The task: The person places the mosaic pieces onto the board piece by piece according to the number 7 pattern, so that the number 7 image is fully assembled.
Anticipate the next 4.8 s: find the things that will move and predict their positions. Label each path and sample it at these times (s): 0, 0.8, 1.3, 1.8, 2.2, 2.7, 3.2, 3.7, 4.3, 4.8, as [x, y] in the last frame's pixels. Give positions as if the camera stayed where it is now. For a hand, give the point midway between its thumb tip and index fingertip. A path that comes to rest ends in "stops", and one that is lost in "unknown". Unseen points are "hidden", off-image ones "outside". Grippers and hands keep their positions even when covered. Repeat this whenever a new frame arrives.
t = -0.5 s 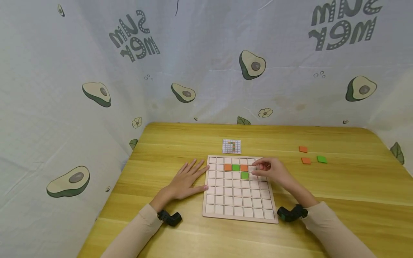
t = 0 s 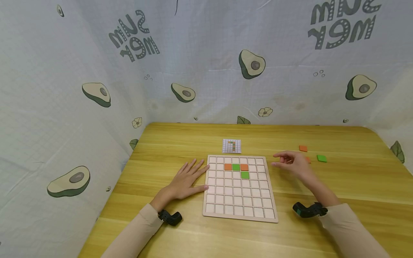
orange square mosaic tile: [308, 160] [308, 160] [308, 160] [306, 161] [306, 160] [304, 161] [305, 158] [299, 161] [278, 167] [261, 174]
right hand: [282, 161] [313, 157] [318, 159] [317, 161] [316, 161] [315, 163] [316, 160] [310, 164] [289, 170] [271, 177]

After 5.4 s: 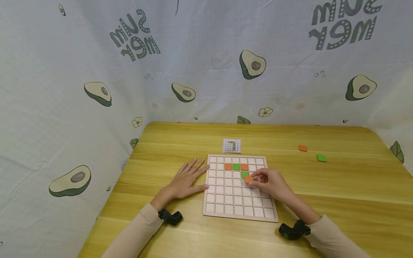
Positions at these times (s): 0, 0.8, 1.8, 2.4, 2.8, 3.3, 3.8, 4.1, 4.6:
right hand: [258, 182] [255, 185] [267, 175] [299, 163] [316, 162] [326, 158] [328, 158] stops

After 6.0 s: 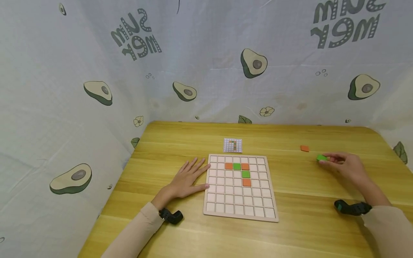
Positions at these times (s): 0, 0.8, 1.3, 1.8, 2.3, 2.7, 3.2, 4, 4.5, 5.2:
green square mosaic tile: [321, 158] [305, 159] [291, 163] [277, 171] [263, 178] [256, 184] [250, 189] stops
right hand: [332, 160] [316, 161] [301, 166] [285, 174] [272, 182] [264, 187] [258, 192] [256, 192] [257, 192] [279, 168]

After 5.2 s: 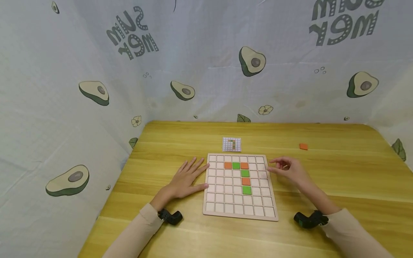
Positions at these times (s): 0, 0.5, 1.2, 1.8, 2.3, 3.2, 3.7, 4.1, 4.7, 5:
orange square mosaic tile: [303, 146] [303, 146] [303, 146] [304, 146] [303, 146] [304, 149] [296, 156] [284, 163] [267, 175] [259, 183]
right hand: [278, 167] [303, 151] [313, 146] [313, 146] [312, 147] [314, 149] [307, 157] [294, 165] [277, 177] [268, 185]

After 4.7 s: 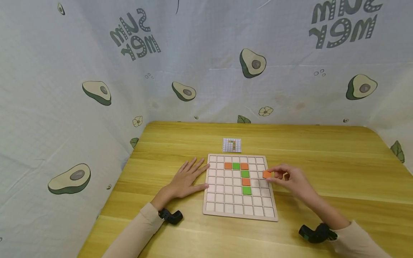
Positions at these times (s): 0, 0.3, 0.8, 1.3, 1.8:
orange square mosaic tile: [267, 175] [259, 183] [251, 193] [249, 198] [248, 199]
right hand: [276, 177] [268, 186] [259, 196] [257, 200] [256, 202]

